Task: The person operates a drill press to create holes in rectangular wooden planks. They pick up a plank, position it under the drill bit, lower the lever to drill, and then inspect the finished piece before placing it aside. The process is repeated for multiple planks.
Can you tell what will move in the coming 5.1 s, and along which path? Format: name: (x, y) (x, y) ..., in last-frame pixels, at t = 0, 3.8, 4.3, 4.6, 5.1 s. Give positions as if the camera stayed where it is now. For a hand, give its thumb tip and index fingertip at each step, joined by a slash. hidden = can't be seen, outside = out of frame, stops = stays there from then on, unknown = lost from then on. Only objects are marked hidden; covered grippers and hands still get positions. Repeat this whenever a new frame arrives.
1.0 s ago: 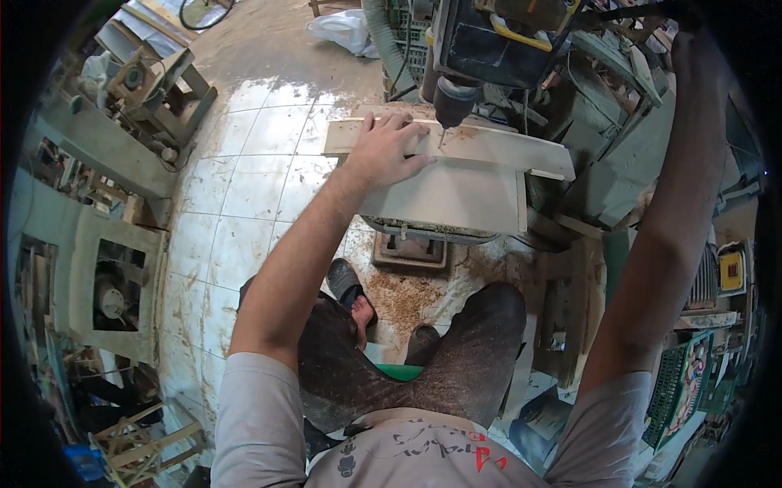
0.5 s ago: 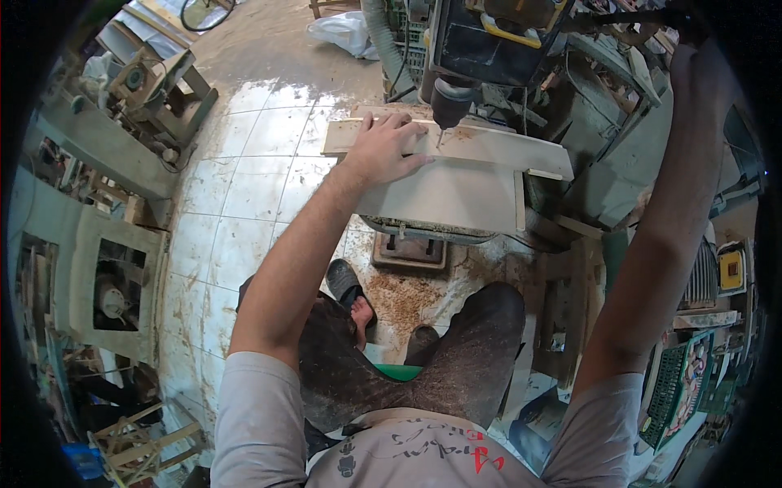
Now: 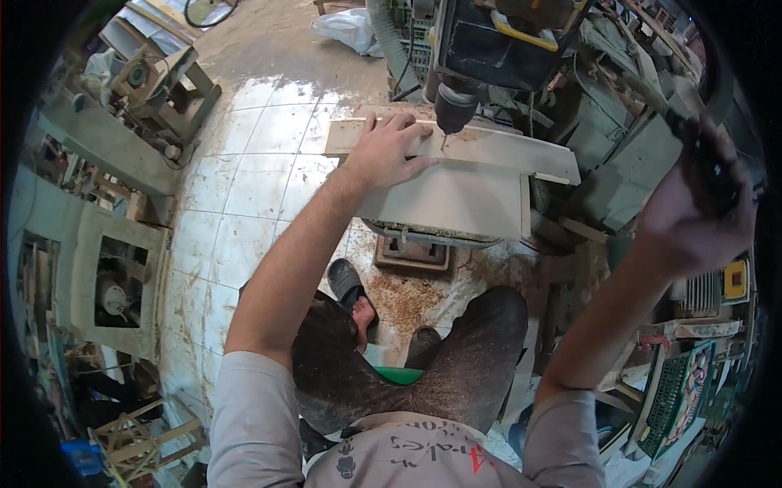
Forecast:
pale wooden drilling template with edge tabs: (452, 145) (333, 178) (332, 178) (332, 175) (320, 184)
drill press feed lever with black grip: (684, 132) hidden (624, 165) (675, 144) outside
left hand: (428, 162)/(424, 131) (369, 184)/(379, 155) (366, 185)/(376, 155) (372, 184)/(381, 153) (359, 193)/(372, 162)

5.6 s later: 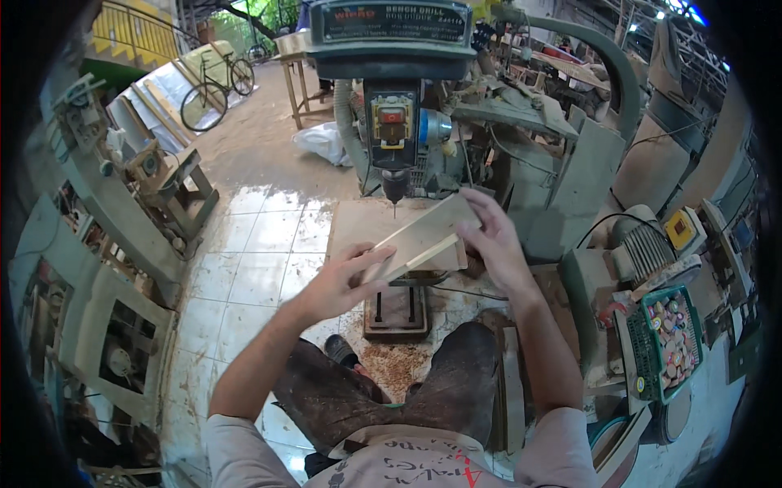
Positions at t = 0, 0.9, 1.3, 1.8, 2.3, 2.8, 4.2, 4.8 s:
pale wooden drilling template with edge tabs: (409, 244) (351, 347) (337, 358) (285, 346) (293, 346) (302, 346) (326, 355) (414, 358)
thin rectangular wooden plank: (422, 256) (364, 342) (357, 352) (469, 345) (558, 364) (528, 383) (535, 405) (535, 405)
left hand: (381, 286)/(391, 252) (373, 258)/(357, 197) (354, 276)/(351, 211) (242, 270)/(225, 223) (237, 262)/(227, 210) (249, 260)/(242, 206) (174, 312)/(189, 270) outside
right hand: (459, 227)/(463, 193) (363, 216)/(360, 201) (367, 229)/(363, 209) (562, 270)/(552, 241) (595, 404)/(606, 394) (545, 432)/(556, 430) (493, 423)/(510, 391) (525, 398)/(520, 389)

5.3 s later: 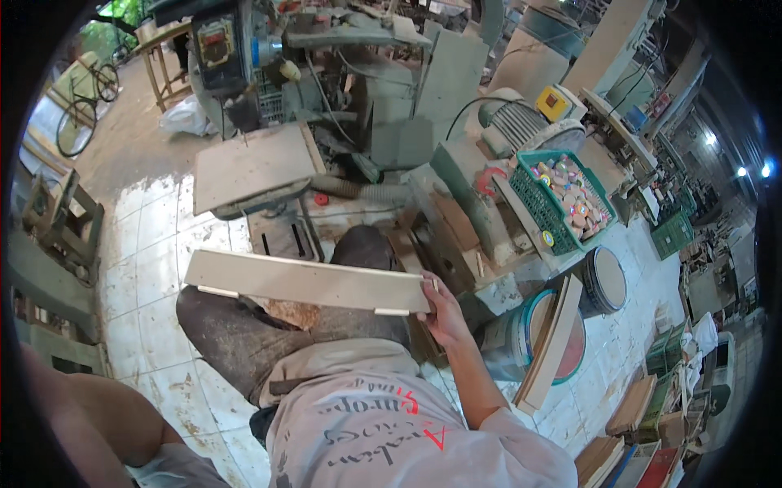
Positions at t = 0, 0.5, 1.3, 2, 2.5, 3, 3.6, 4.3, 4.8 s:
pale wooden drilling template with edge tabs: (308, 282) (316, 280) (335, 318) (246, 310) (213, 308) (192, 293) (228, 238) (230, 209) (226, 208)
thin rectangular wooden plank: (552, 342) (552, 342) (552, 342) (552, 342) (562, 322) (597, 305) (520, 219) (210, 197) (204, 198)
left hand: (178, 408)/(135, 336) (215, 393)/(189, 347) (274, 285)/(266, 279) (187, 308)/(201, 280) (147, 316)/(170, 272) (147, 290)/(167, 256) (181, 245)/(230, 200) (227, 227)/(275, 196) (229, 229)/(274, 196)
right hand: (426, 282)/(419, 275) (431, 286)/(426, 278) (424, 287)/(415, 275) (391, 318)/(384, 309) (546, 328)/(558, 330) (603, 313)/(585, 294) (527, 257)/(481, 229) (276, 263)/(276, 211) (269, 258)/(270, 207)

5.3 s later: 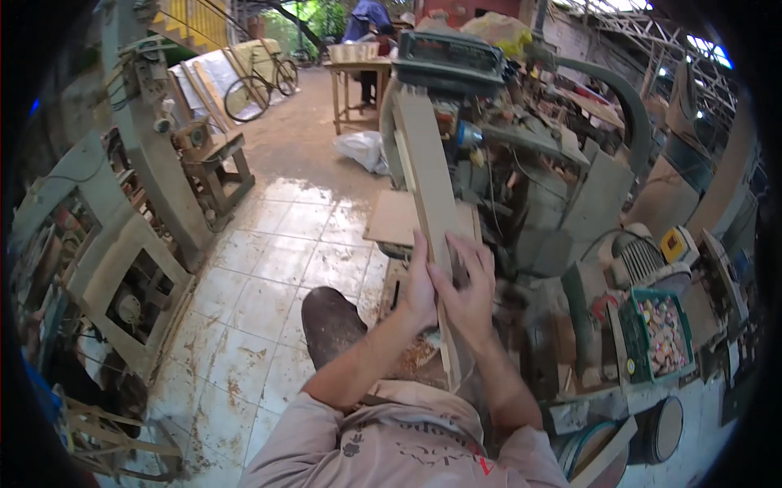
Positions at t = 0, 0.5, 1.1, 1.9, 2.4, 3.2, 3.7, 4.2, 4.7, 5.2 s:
pale wooden drilling template with edge tabs: (422, 232) (416, 219) (417, 229) (381, 232) (374, 223) (440, 282) (443, 287) (446, 288) (428, 282) (427, 280)
thin rectangular wooden plank: (439, 226) (439, 214) (439, 227) (411, 227) (400, 215) (497, 289) (497, 294) (499, 297) (467, 284) (462, 279)
left hand: (412, 232)/(456, 231) (406, 194)/(453, 195) (396, 185)/(442, 186) (369, 223)/(399, 210) (387, 237)/(401, 218) (434, 327)/(450, 299) (435, 336)/(453, 312) (452, 261)/(446, 219) (433, 246)/(428, 217) (431, 243)/(429, 220)
right hand: (434, 270)/(451, 237) (435, 237)/(452, 203) (429, 241)/(446, 210) (442, 326)/(437, 311) (440, 328)/(436, 316) (484, 221)/(475, 169) (482, 232)/(480, 191) (481, 225)/(482, 185) (449, 276)/(451, 242) (440, 293)/(447, 291)

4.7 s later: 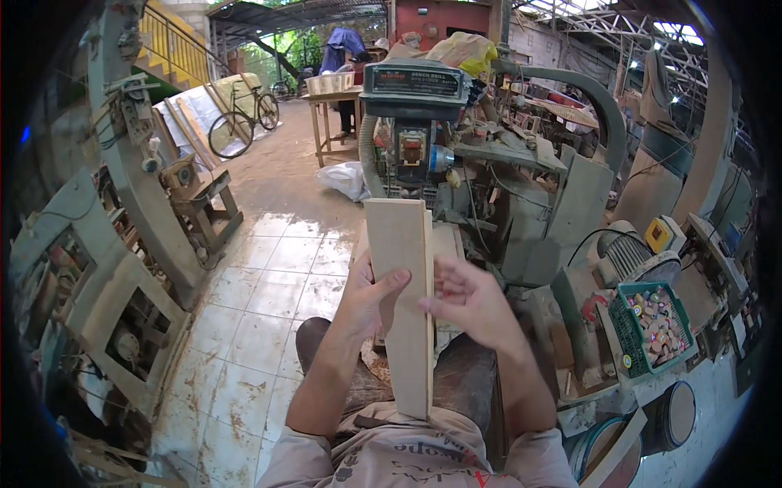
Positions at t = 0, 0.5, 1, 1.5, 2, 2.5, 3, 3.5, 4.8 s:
pale wooden drilling template with edge tabs: (406, 305) (407, 303) (380, 281) (367, 275) (338, 290) (336, 289) (333, 286) (337, 287) (395, 303)
thin rectangular wooden plank: (429, 303) (431, 299) (398, 275) (373, 277) (344, 279) (343, 277) (339, 275) (343, 276) (404, 302)
left hand: (406, 271)/(401, 244) (406, 268)/(405, 246) (366, 262)/(367, 249) (363, 263)/(362, 248) (277, 254)/(286, 242) (274, 257)/(285, 242) (275, 258)/(286, 242) (279, 258)/(289, 244) (382, 289)/(419, 297)
right hand: (424, 297)/(425, 265) (422, 315)/(428, 311) (415, 339)/(418, 329) (424, 333)/(422, 320) (440, 354)/(441, 331) (443, 353)/(444, 332) (446, 349)/(446, 332) (446, 347)/(446, 330) (396, 337)/(409, 303)

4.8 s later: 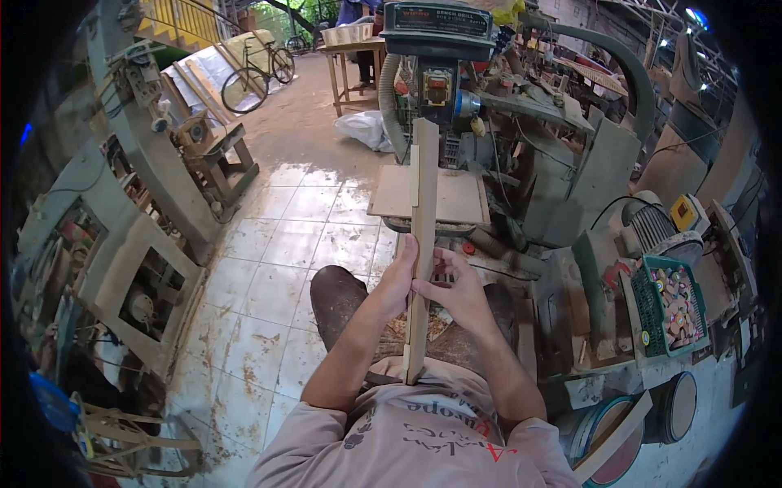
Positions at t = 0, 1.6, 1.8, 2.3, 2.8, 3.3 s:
pale wooden drilling template with edge tabs: (415, 250) (447, 266) (444, 268) (412, 256) (400, 257) (392, 266)
thin rectangular wooden plank: (425, 250) (454, 267) (451, 270) (419, 256) (407, 257) (403, 266)
left hand: (402, 234)/(441, 246) (473, 156)/(478, 132) (471, 162)/(476, 134) (412, 138)/(416, 126) (406, 287)/(406, 247) (406, 315)/(408, 281)
right hand: (415, 287)/(430, 251) (481, 139)/(473, 131) (479, 145)/(468, 134) (433, 296)/(442, 242) (408, 374)/(415, 340) (413, 373)/(421, 342)

